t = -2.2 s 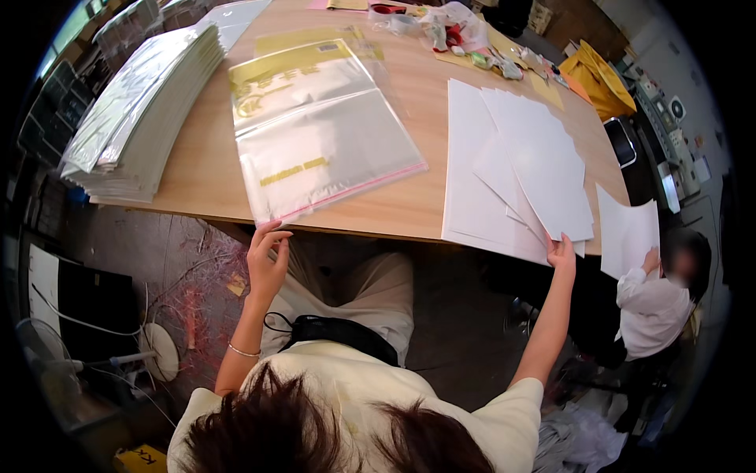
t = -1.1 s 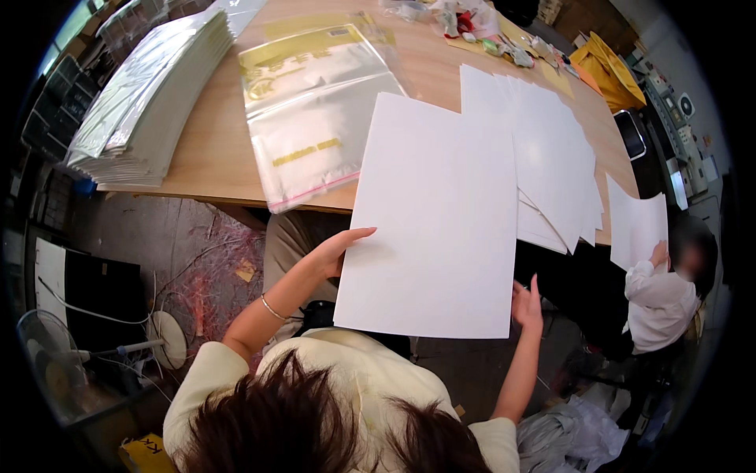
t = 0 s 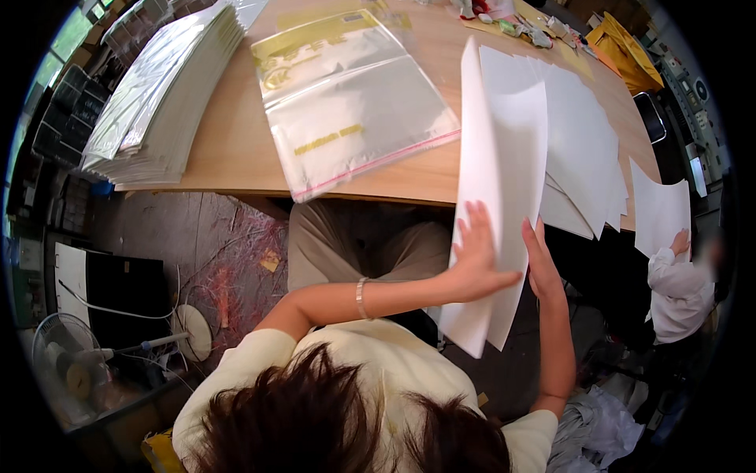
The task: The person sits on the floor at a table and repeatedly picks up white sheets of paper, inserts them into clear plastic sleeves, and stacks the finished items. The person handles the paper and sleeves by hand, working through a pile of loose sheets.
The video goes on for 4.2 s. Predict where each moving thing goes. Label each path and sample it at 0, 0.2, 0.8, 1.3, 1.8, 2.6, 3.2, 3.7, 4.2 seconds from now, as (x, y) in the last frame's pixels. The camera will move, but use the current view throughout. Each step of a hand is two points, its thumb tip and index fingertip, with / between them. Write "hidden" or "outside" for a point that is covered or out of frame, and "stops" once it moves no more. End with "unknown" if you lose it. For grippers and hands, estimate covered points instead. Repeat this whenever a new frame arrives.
white paper sheet: (494, 201) (493, 198) (486, 198) (434, 229) (465, 199) (440, 219) (353, 194) (354, 195) (360, 192)
clear plastic sleeve: (348, 101) (348, 101) (329, 97) (341, 90) (326, 96) (327, 94) (343, 76) (338, 77) (347, 82)
left hand: (514, 276)/(478, 204) (514, 285)/(495, 215) (320, 159)/(322, 150) (316, 130)/(315, 127) (319, 118)/(320, 115) (354, 105)/(359, 98) (289, 130)/(312, 126) (257, 146)/(280, 132) (263, 132)/(280, 123)
right hand: (523, 221)/(526, 206) (513, 219)/(532, 197) (556, 237)/(552, 218) (523, 254)/(515, 255) (522, 224)/(517, 213) (456, 233)/(479, 198) (443, 165)/(471, 160) (474, 160)/(477, 159) (429, 118)/(442, 111)

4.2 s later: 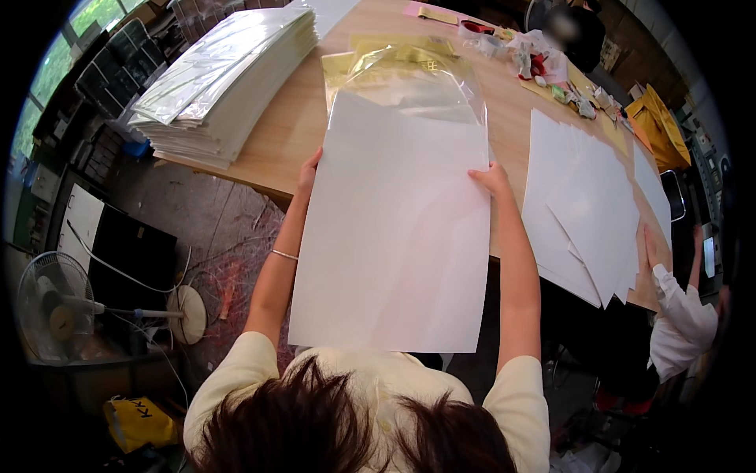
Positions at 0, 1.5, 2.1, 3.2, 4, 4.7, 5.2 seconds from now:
white paper sheet: (396, 225) (404, 235) (413, 176) (424, 160) stops
clear plastic sleeve: (404, 118) (404, 232) (413, 176) (424, 163) stops
left hand: (318, 147)/(336, 143) (298, 325)/(307, 315) (322, 249)/(329, 229) (325, 226)/(350, 242) (333, 235)/(347, 241) (297, 236)/(289, 213) (324, 235)/(326, 223)
right hand: (471, 168)/(484, 164) (478, 358)/(482, 343) (475, 281)/(477, 261) (359, 242)/(361, 231) (344, 251)/(346, 248) (497, 408)/(503, 400) (496, 274)/(501, 258)

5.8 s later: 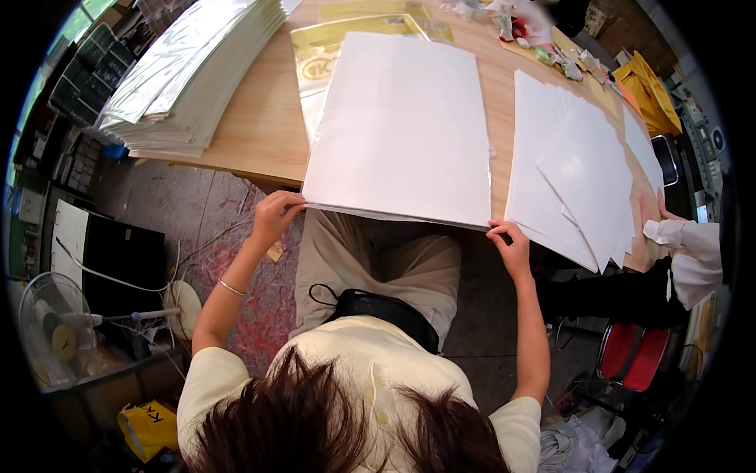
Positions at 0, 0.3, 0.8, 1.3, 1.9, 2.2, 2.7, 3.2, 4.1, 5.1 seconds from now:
left hand: (303, 207)/(299, 201) (302, 199)/(300, 195) (297, 193)/(296, 190) (300, 192)/(299, 189) (303, 192)/(302, 186) (303, 190)/(302, 185) (306, 190)/(303, 185) (307, 190)/(299, 180) (307, 192)/(292, 177) (397, 198)/(387, 168)
right hand: (491, 235)/(494, 233) (493, 229)/(494, 231) (496, 223)/(496, 222) (488, 224)/(488, 224) (490, 218)/(492, 217) (489, 215)/(493, 215) (488, 214)/(491, 215) (485, 213)/(496, 209) (484, 213)/(498, 207) (411, 211)/(430, 185)

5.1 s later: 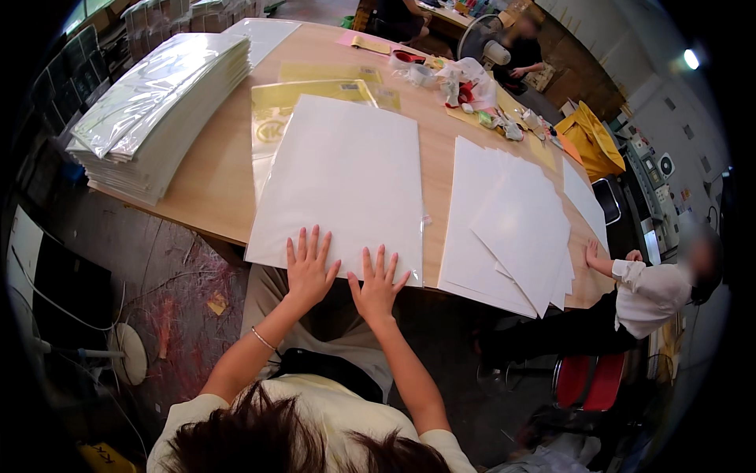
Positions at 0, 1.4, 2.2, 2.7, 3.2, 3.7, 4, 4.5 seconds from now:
left hand: (337, 263)/(328, 234) (332, 290)/(342, 259) (233, 263)/(238, 271) (249, 261)/(251, 270) (250, 262)/(246, 274) (183, 140)/(156, 133) (239, 197)/(228, 177) (307, 245)/(300, 217)
right hand: (350, 274)/(368, 250) (551, 234)/(554, 246) (381, 256)/(390, 234) stops

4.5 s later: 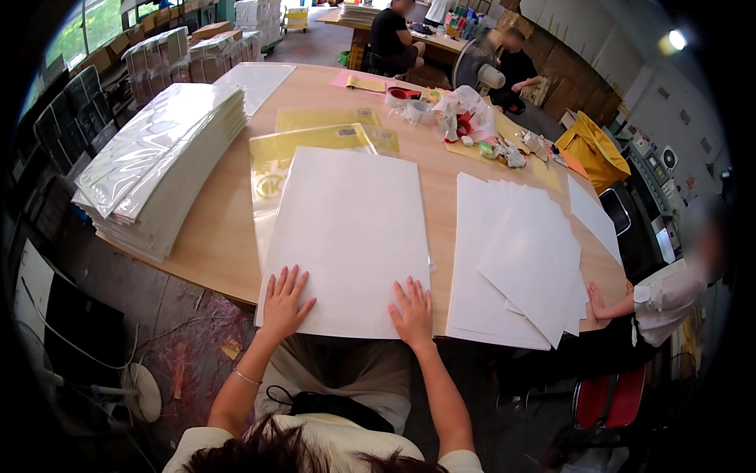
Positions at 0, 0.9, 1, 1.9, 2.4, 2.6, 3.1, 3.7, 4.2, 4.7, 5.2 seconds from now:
white paper sheet: (351, 238) (350, 237) (349, 238) (330, 248) (306, 250) (233, 186) (119, 129) (155, 140) (164, 136) (156, 139) (156, 141)
clear plastic sleeve: (351, 238) (350, 237) (349, 238) (330, 248) (306, 250) (233, 186) (119, 129) (155, 140) (164, 136) (156, 139) (156, 141)
left hand: (313, 301)/(304, 273) (313, 299)/(305, 272) (311, 298)/(304, 272) (303, 314)/(314, 310) (278, 324)/(259, 288) (183, 258)/(167, 226) (80, 181)/(83, 177) (98, 188)/(95, 197) (96, 184)/(99, 189) (95, 183)/(82, 191) (93, 181)/(85, 188)
right hand: (391, 305)/(398, 283) (392, 304)/(398, 282) (393, 304)/(399, 283) (375, 334)/(371, 330) (359, 344)/(354, 337) (288, 290)/(284, 270) (406, 358)/(408, 342) (434, 359)/(434, 345) (439, 370)/(439, 359) (436, 371)/(437, 361) (434, 373)/(435, 365)

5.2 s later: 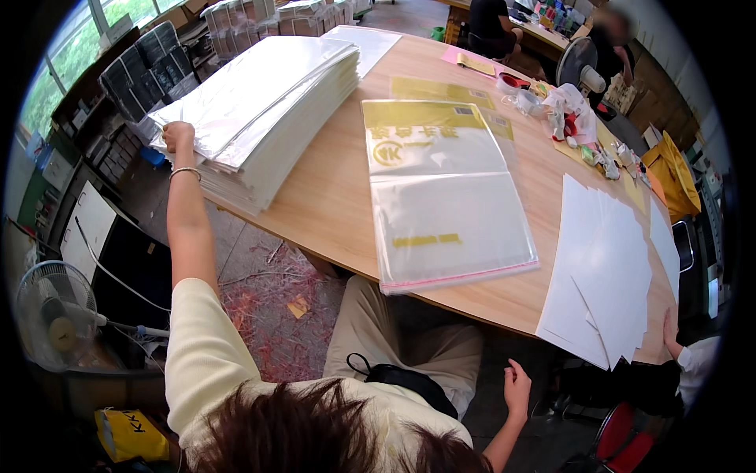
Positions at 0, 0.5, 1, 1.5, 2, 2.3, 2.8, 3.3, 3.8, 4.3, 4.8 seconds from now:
pile of clear sleeves with yellow print: (444, 190) (444, 190) (444, 190) (444, 190) (444, 190) (444, 190) (448, 191) (445, 190) (441, 190) (438, 202) (439, 206)
left hand: (177, 126)/(166, 132) (181, 128)/(165, 136) (185, 144)/(184, 167) (190, 148)/(188, 162) (207, 149)/(217, 164) (210, 140)/(213, 166) (401, 294)/(424, 269) (396, 277)/(413, 268) (376, 272)/(396, 260) (349, 281)/(367, 264) (326, 286)/(332, 280)
right hand: (510, 370)/(512, 361) (509, 374)/(511, 366) (500, 372)/(503, 364) (498, 377)/(501, 368) (498, 363)/(500, 349) (506, 300)/(511, 287) (481, 301)/(487, 282) (481, 301)/(486, 283) (544, 313)/(548, 299) (618, 350)/(620, 350) (625, 352)/(621, 352)

